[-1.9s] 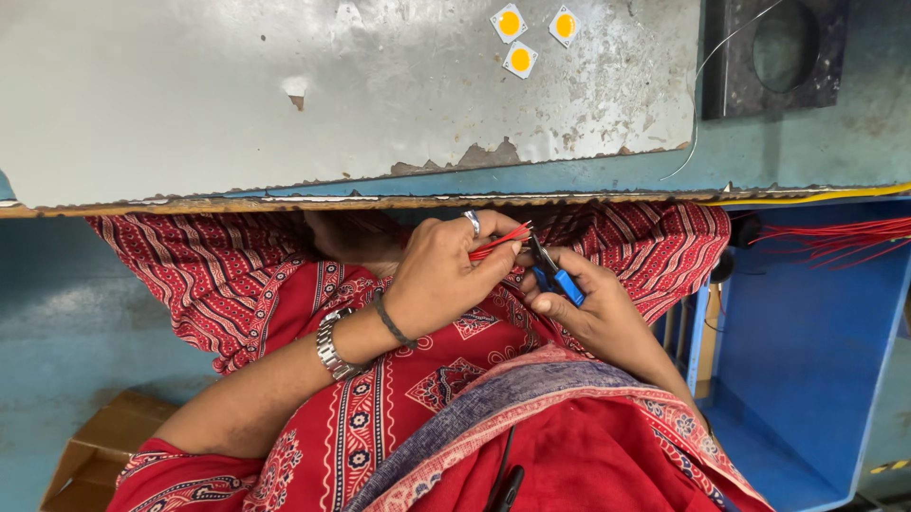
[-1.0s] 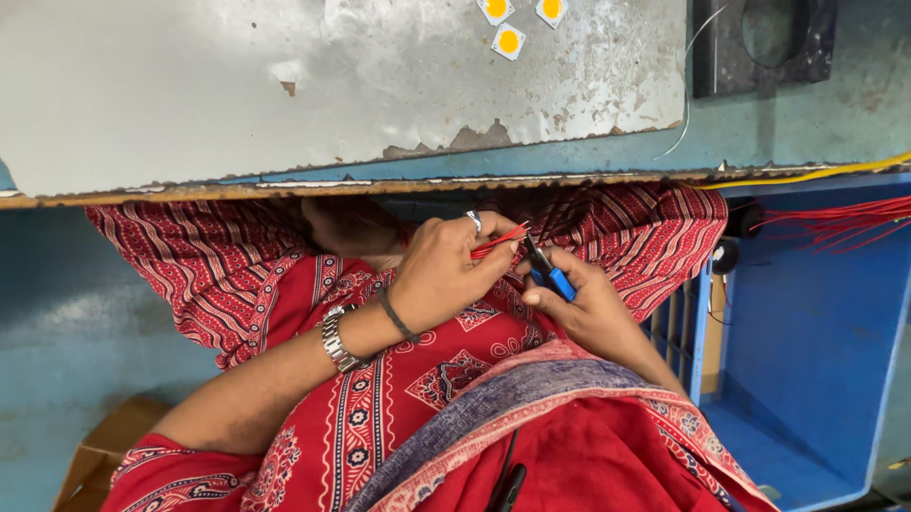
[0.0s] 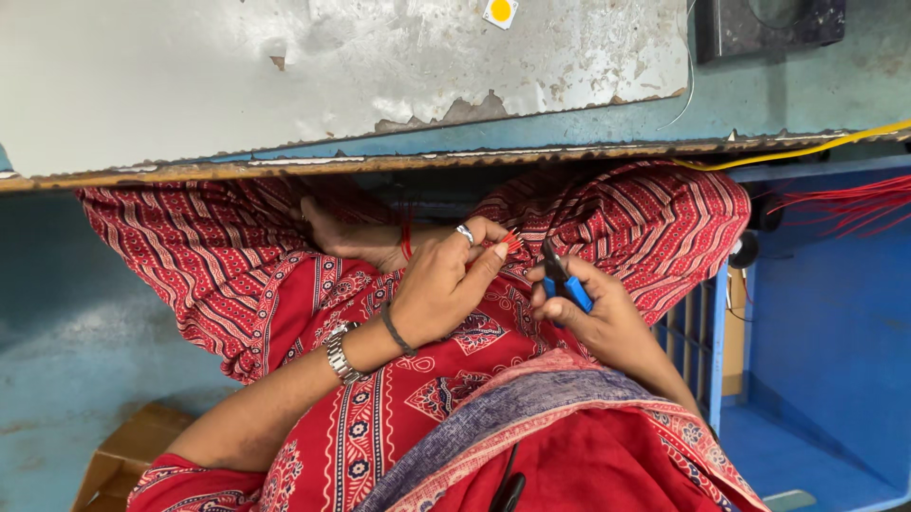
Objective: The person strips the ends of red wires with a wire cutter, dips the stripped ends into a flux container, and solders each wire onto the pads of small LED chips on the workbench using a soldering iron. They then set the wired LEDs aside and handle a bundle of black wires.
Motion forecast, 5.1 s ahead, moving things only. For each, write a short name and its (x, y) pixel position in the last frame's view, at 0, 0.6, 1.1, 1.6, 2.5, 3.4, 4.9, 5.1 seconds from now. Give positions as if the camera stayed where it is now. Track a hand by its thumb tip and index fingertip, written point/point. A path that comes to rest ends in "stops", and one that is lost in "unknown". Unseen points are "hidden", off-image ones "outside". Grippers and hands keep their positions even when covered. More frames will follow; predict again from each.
blue-handled wire cutter: (561, 280) (557, 271) (562, 265) (555, 266) (589, 243) (584, 242) (553, 260) (553, 260)
left hand: (502, 248)/(500, 239) (516, 233)/(517, 231) (515, 235)/(515, 233) (509, 240)/(515, 239) (510, 231)/(514, 227) stops
right hand: (543, 305)/(534, 278) (542, 297)/(531, 268) (547, 290)/(536, 263) (541, 299)/(532, 275) (550, 264)/(558, 236) (544, 263)/(554, 237) (531, 286)/(530, 260) (530, 284)/(528, 255)

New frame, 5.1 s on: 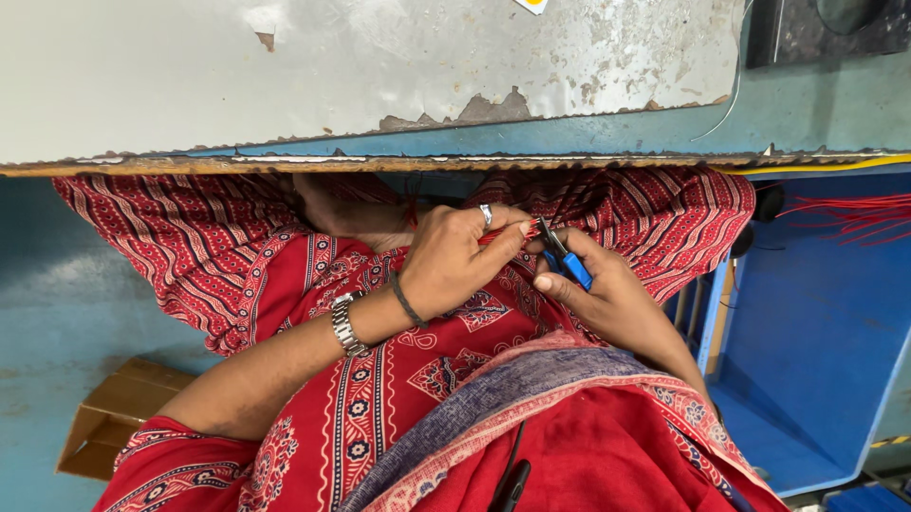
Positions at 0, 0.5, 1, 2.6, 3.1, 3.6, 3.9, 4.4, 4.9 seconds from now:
blue-handled wire cutter: (561, 257) (561, 259) (560, 262) (796, 65) hidden hidden hidden hidden outside
small bunch of red wires: (501, 235) (501, 236) (504, 242) (429, 230) (53, 372) outside (249, 76) (238, 40) (243, 18)
left hand: (520, 228)/(524, 217) (520, 232)/(523, 219) (520, 238)/(522, 220) (414, 232)/(426, 239) outside outside outside outside outside
right hand: (535, 282)/(534, 249) (538, 283)/(535, 255) (536, 286)/(542, 258) (854, 143)/(780, 71) unknown

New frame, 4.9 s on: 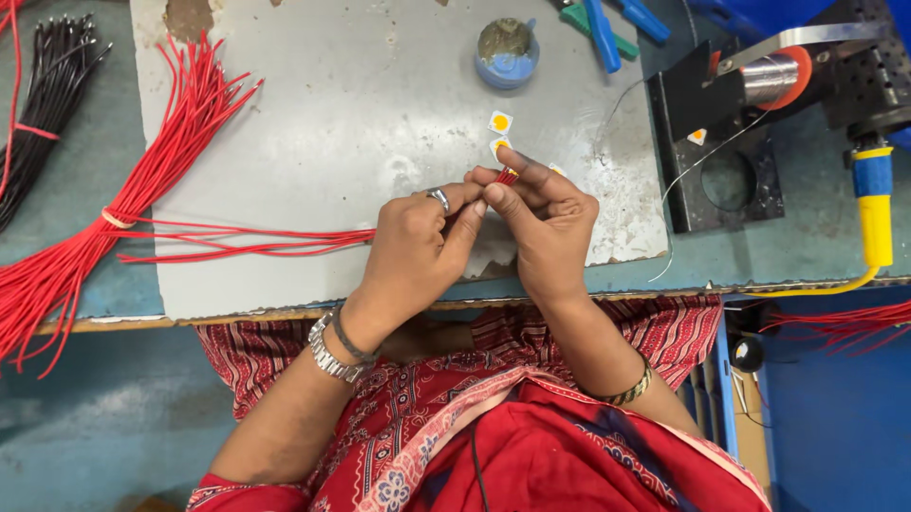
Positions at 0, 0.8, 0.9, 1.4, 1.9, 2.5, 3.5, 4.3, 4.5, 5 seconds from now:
small bunch of red wires: (349, 238) (322, 156) (325, 153) (323, 141) (327, 134) (330, 133) (326, 129) stops
round blue flux container: (507, 53) (519, 56) (514, 63) (506, 70) (505, 74) (498, 80) (506, 72) (501, 72) (500, 74) (494, 76)
left hand: (481, 204)/(480, 195) (462, 83)/(458, 94) (463, 90)/(459, 102) (461, 101)/(452, 111) (467, 107)/(450, 120) (470, 118)/(452, 129) (471, 116)/(451, 126) (469, 115)/(453, 120) stops
right hand: (491, 189)/(498, 154) (498, 98)/outside (500, 108)/outside (501, 121)/outside (502, 124)/outside (502, 129)/outside (508, 117)/outside (509, 122)/outside (500, 121)/outside (489, 121)/outside

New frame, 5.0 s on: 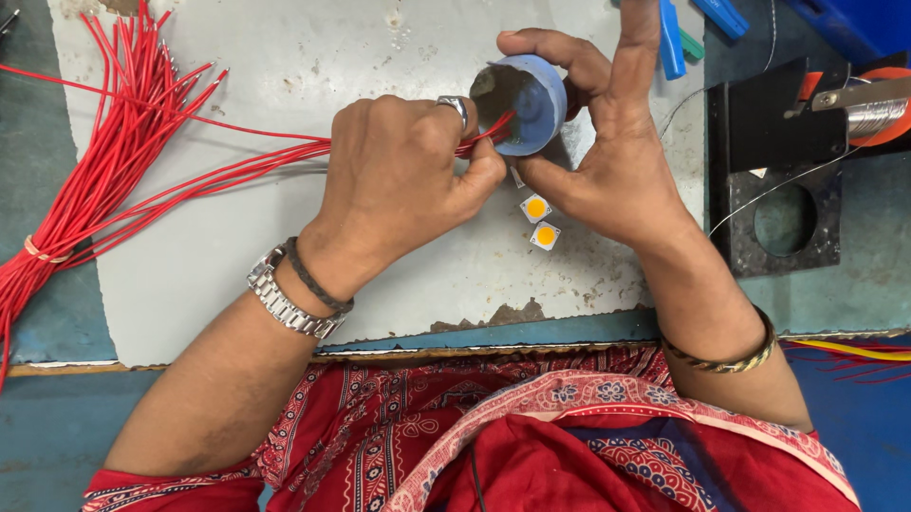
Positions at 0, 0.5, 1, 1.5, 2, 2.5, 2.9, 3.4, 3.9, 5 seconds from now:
small bunch of red wires: (309, 149) (313, 150) (296, 152) (292, 153) (296, 154) (297, 154) (295, 156) (298, 158) (303, 154) (292, 135)
round blue flux container: (518, 105) (515, 107) (530, 84) (523, 87) (516, 98) (508, 113) (518, 96) (544, 68) (553, 59) (557, 78)
white and yellow LED chip: hidden hidden (517, 140) (517, 140) (517, 140) (517, 140) (517, 140) (517, 140) (517, 140) (498, 143)
left hand: (485, 142)/(458, 143) (486, 144)/(451, 152) (478, 129)/(444, 140) (465, 127)/(430, 144) (469, 136)/(437, 145) (471, 139)/(441, 142) (473, 130)/(433, 147) (460, 114)/(422, 136) (464, 111)/(422, 126) (458, 155)/(450, 141)
right hand: (506, 145)/outside (503, 150)/outside (517, 130)/outside (510, 135)/outside (504, 147)/outside (513, 162)/outside (512, 145)/outside (529, 122)/outside (539, 119)/outside (522, 181)/(508, 143)

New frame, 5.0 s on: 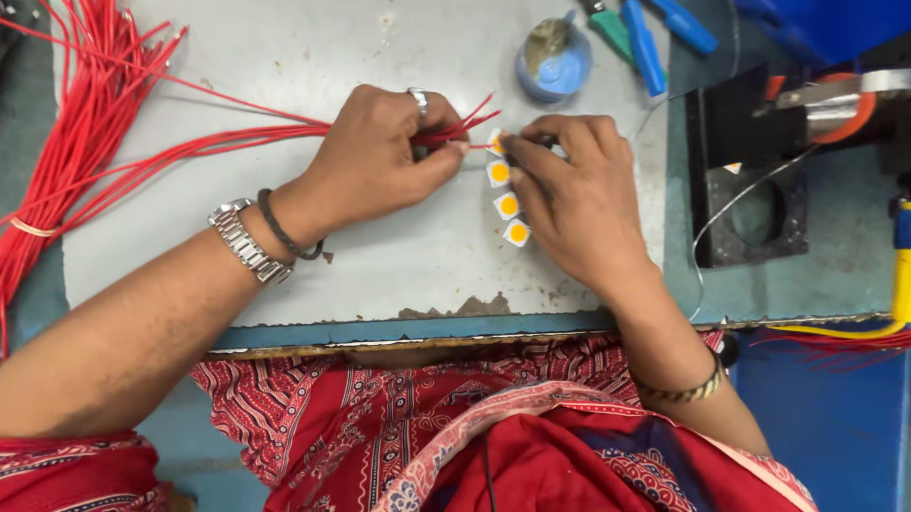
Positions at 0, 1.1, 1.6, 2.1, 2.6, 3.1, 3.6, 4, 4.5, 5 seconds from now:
small bunch of red wires: (306, 131) (329, 156) (324, 168) (327, 170) (327, 176) (334, 172) (341, 168) (346, 162) stops
yellow and blue soldering iron: (902, 235) hidden hidden hidden outside outside (908, 326) (856, 291) (838, 256) (836, 240)
white and yellow LED chip: (500, 174) (505, 203) (494, 206) (492, 206) (489, 209) (495, 206) (504, 203) (512, 200) (517, 199) (520, 199)
white and yellow LED chip: (498, 142) hidden (569, 220) stops
left hand: (461, 153)/(453, 140) (467, 235)/(489, 198) (465, 224)/(478, 204) (461, 228)/(481, 206) (460, 234)/(465, 210) (470, 231)/(479, 205) (481, 231)/(496, 202) (489, 228)/(500, 197) (489, 223)/(500, 194) (494, 221)/(507, 195)
right hand: (519, 178)/(507, 143) (519, 261)/(503, 238) (665, 276)/(671, 265) (825, 286)/(820, 272) outside outside outside (908, 296)/(869, 275) (893, 243)/(865, 248) (892, 223)/(858, 233)

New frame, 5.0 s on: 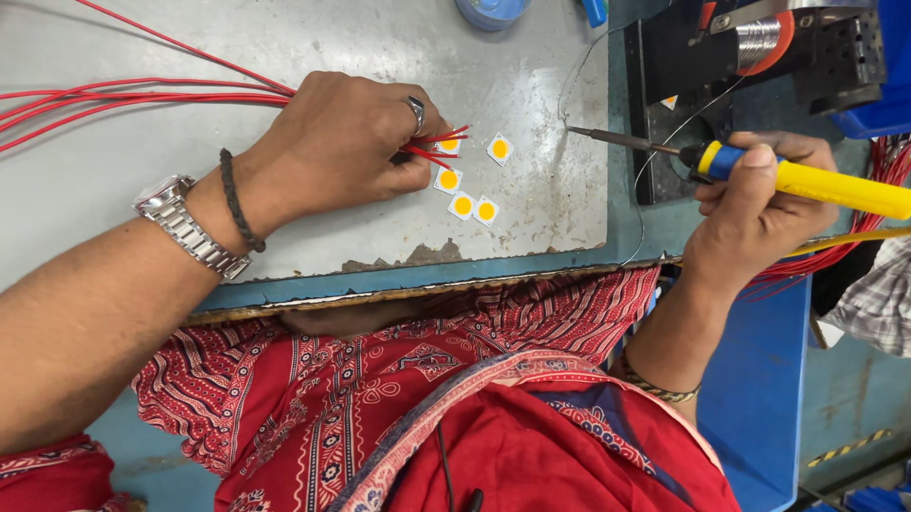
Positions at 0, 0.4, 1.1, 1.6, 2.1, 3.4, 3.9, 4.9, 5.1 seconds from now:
small bunch of red wires: (253, 95) (254, 93) (259, 91) (260, 89) (259, 91) (207, 82) (248, 138) (238, 127) (234, 119)
yellow and blue soldering iron: (729, 164) (709, 194) (611, 181) (600, 179) (592, 186) (670, 193) (706, 256) (700, 299) (695, 288)
white and yellow LED chip: (448, 142) (450, 140) (451, 140) (451, 141) (451, 136) (448, 56) stops
left hand: (423, 165)/(434, 137) (425, 161)/(431, 133) (424, 162)/(430, 135) (424, 161)/(430, 133) (425, 159)/(434, 131) (415, 54)/(421, 39) (415, 173)/(413, 152) (409, 185)/(413, 163) (410, 182)/(416, 161)
right hand: (770, 144)/(746, 159) (751, 187)/(730, 187) (617, 172)/(618, 167) (597, 174)/(608, 164) (583, 181)/(596, 167) (672, 235)/(694, 176) (706, 297)/(731, 239) (693, 332)/(722, 267) (692, 321)/(709, 257)

